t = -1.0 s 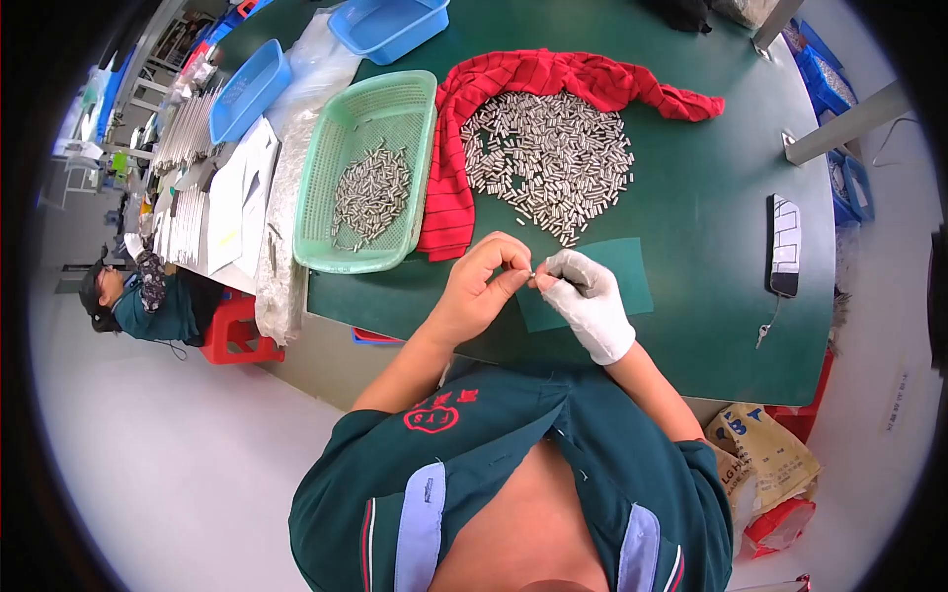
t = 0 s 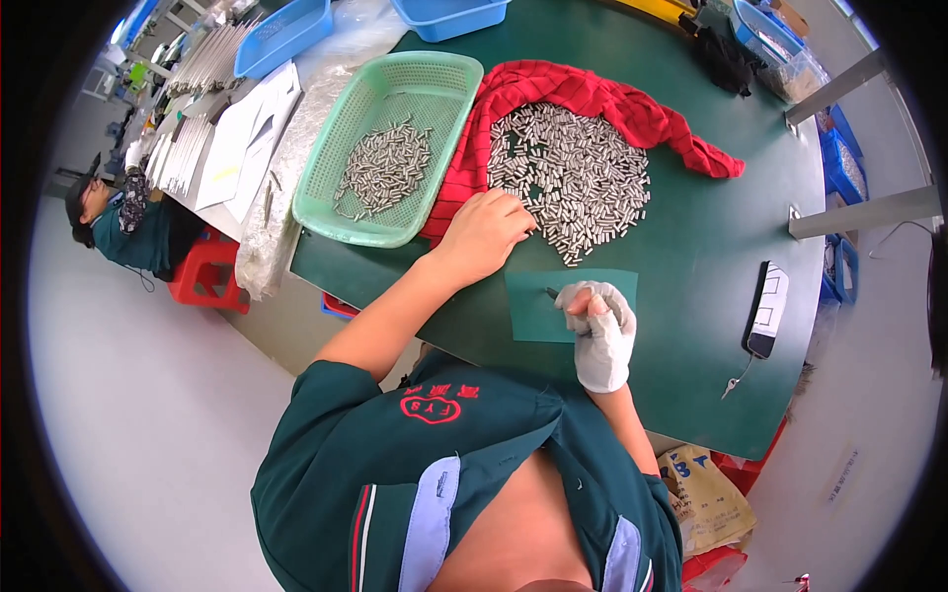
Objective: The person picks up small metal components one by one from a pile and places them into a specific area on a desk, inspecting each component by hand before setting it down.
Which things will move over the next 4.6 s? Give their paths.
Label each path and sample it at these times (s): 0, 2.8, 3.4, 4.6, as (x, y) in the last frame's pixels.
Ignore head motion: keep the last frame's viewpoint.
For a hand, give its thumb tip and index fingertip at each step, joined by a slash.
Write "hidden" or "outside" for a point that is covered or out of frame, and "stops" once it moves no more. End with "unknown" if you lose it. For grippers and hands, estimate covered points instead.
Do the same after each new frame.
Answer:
left hand: (523, 236)/(526, 228) (526, 293)/(527, 289) (530, 296)/(531, 292) (524, 280)/(519, 274)
right hand: (592, 298)/(575, 307) (637, 262)/(603, 293) (620, 265)/(586, 294) (533, 284)/(528, 283)

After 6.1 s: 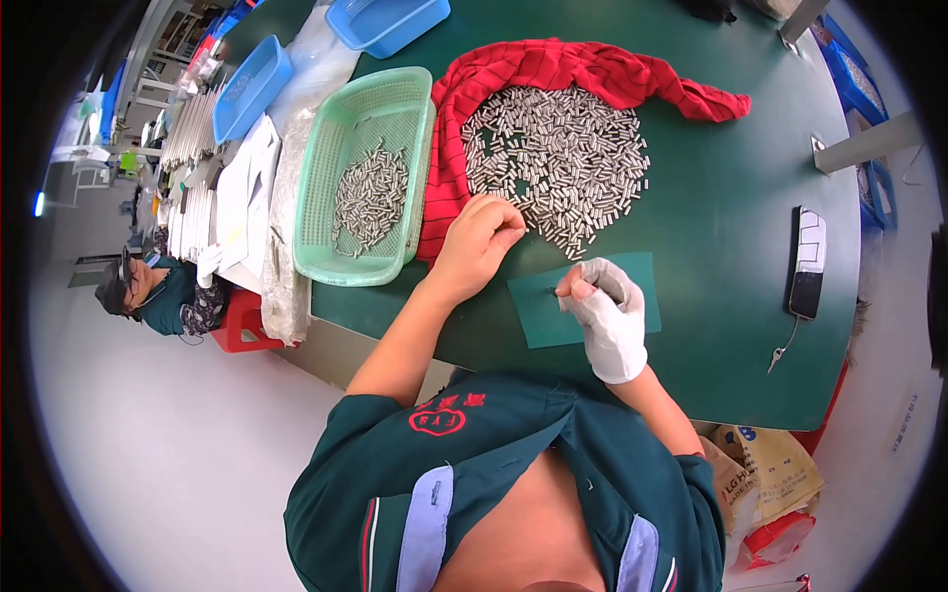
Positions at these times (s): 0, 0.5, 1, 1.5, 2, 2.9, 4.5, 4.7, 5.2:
small metal cylinder: (526, 229) (523, 266) (530, 275) (536, 284) (539, 288) (540, 287) (529, 283) (536, 284) (478, 267)
left hand: (518, 233)/(514, 228) (518, 266)/(515, 263) (524, 280)/(525, 274) (529, 287)/(530, 276) (530, 290)/(531, 283) (529, 291)/(530, 284) (518, 283)/(509, 279) (525, 287)/(516, 283) (404, 218)/(399, 220)
right hand: (573, 282)/(567, 286) (571, 282)/(562, 284) (581, 267)/(568, 280) (590, 264)/(576, 281) (651, 248)/(613, 285) (638, 246)/(608, 282) (536, 284)/(534, 282) (541, 284)/(539, 282) (556, 280)/(552, 278)

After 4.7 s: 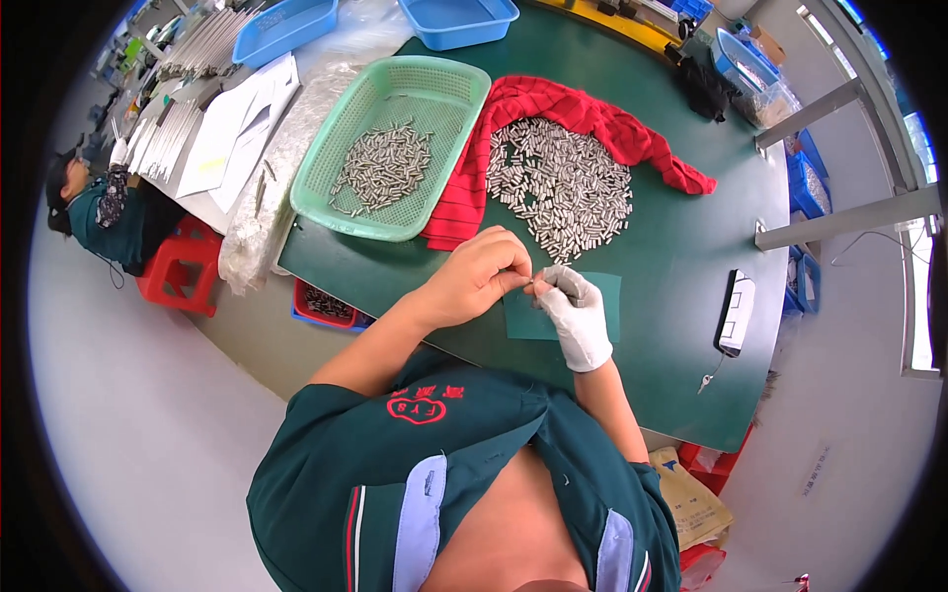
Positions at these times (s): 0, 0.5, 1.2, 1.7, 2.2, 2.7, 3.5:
small metal cylinder: (532, 280) (492, 251) (426, 206) (429, 209) hidden hidden hidden
left hand: (524, 280)/(519, 274) (440, 189)/(436, 188) (421, 208)/(417, 207) (423, 212)/(416, 210) (429, 187)/(429, 180) (512, 230)/(513, 222) (512, 254)/(511, 250)
right hand: (534, 282)/(530, 281) (546, 281)/(540, 281) (554, 286)/(549, 285) (555, 287)/(550, 286) (561, 289)/(555, 289) (575, 289)/(558, 298) (568, 288)/(551, 294)

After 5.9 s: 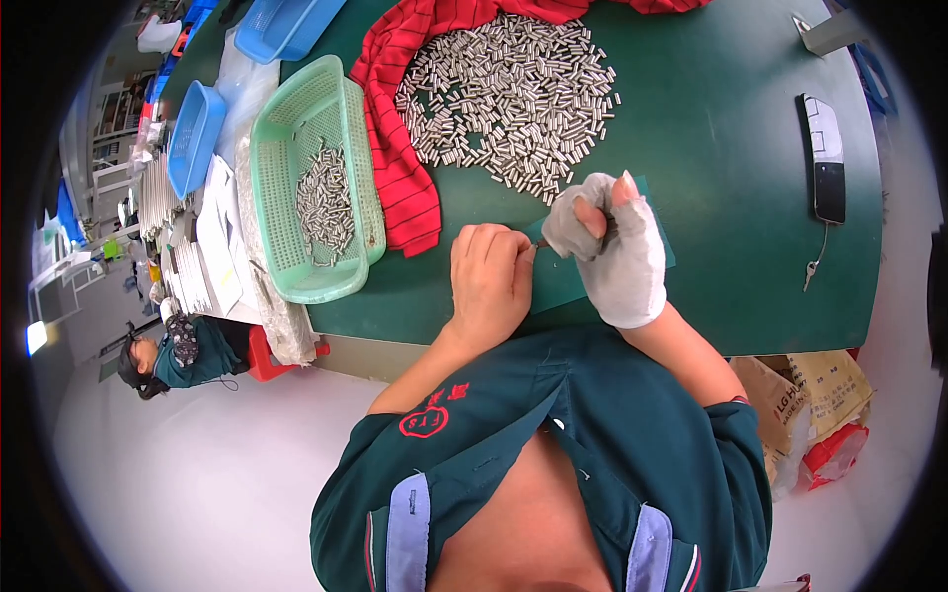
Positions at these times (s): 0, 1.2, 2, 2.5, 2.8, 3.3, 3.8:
right hand: (622, 170)/(601, 232) (523, 250)/(525, 245) (538, 254)/(536, 249) (549, 262)/(551, 263) (550, 260)/(552, 262) (549, 262)/(545, 262) (592, 212)/(562, 231)

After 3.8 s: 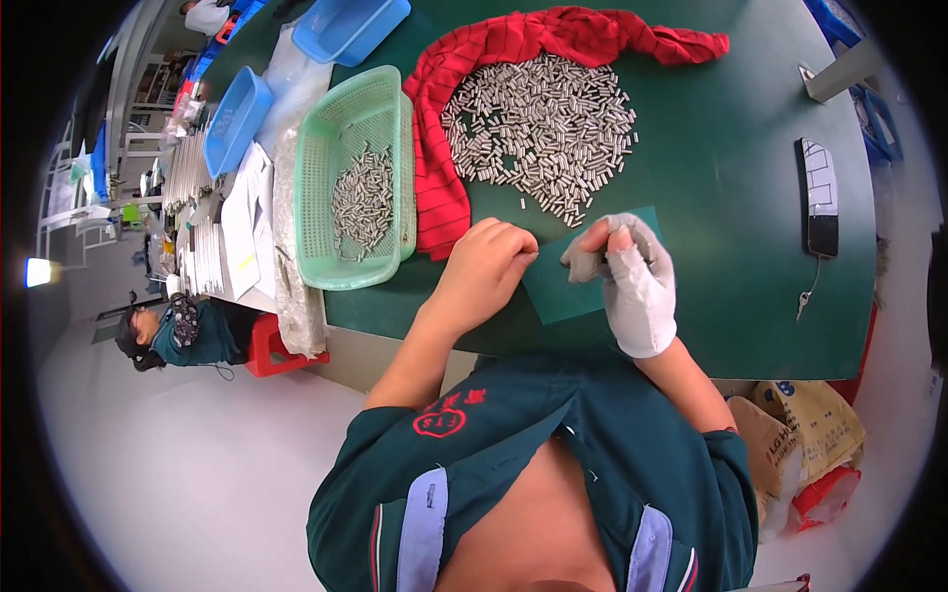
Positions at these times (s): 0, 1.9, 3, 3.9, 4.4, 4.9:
small metal cylinder: hidden (560, 265) hidden (532, 260) (531, 270) hidden
left hand: (529, 254)/(526, 251) (550, 270)/(548, 265) (551, 273)/(550, 266) (528, 263)/(517, 258) (528, 271)/(515, 265) (404, 220)/(398, 211)
right hand: (608, 228)/(581, 245) (658, 194)/(623, 245) (640, 200)/(615, 250) (552, 256)/(553, 258) (543, 272)/(540, 272) (557, 262)/(554, 263)

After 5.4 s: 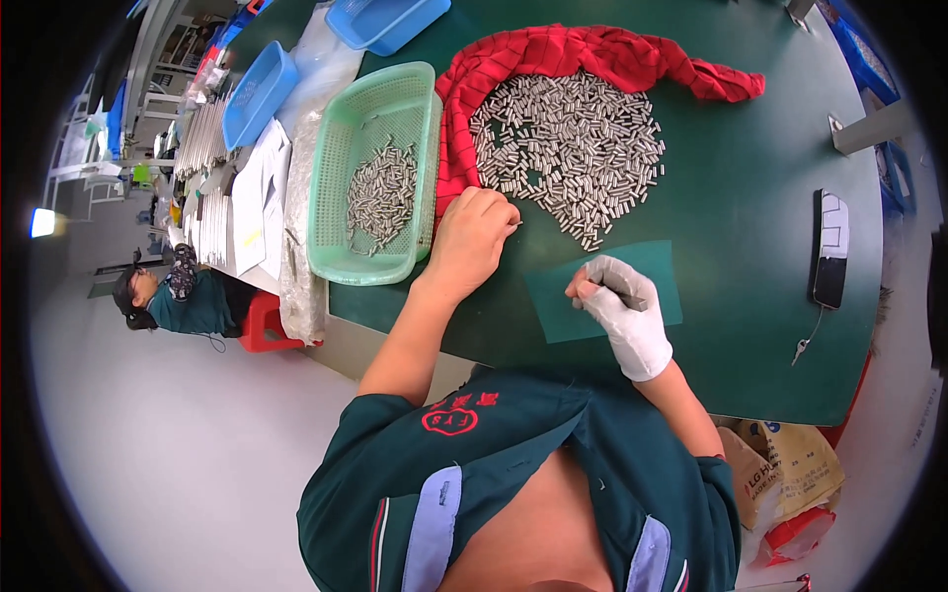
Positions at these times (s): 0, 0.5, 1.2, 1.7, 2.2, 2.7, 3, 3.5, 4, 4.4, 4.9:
small dark hand tool: hidden hidden hidden (584, 275) (589, 278) (593, 282) (604, 281) (596, 286) (594, 286) (593, 286) (585, 287)
small metal cylinder: (520, 222) (526, 221) (541, 262) (561, 263) (578, 264) (578, 271) (571, 285) (572, 290) (574, 290) (573, 292) hidden
left hand: (511, 227)/(511, 219) (514, 226)/(513, 219) (542, 258)/(530, 251) (546, 273)/(544, 267) (558, 271)/(567, 255) (566, 272)/(572, 263) (557, 286)/(559, 278) (559, 295)/(562, 286) stops
right hand: (580, 284)/(577, 286) (582, 283)/(578, 286) (581, 280)/(574, 283) (609, 245)/(589, 266) (624, 247)/(604, 261) (643, 239)/(617, 255) (691, 244)/(644, 262) (706, 243)/(648, 281) (695, 238)/(643, 281) (681, 236)/(637, 282) (662, 245)/(626, 294)

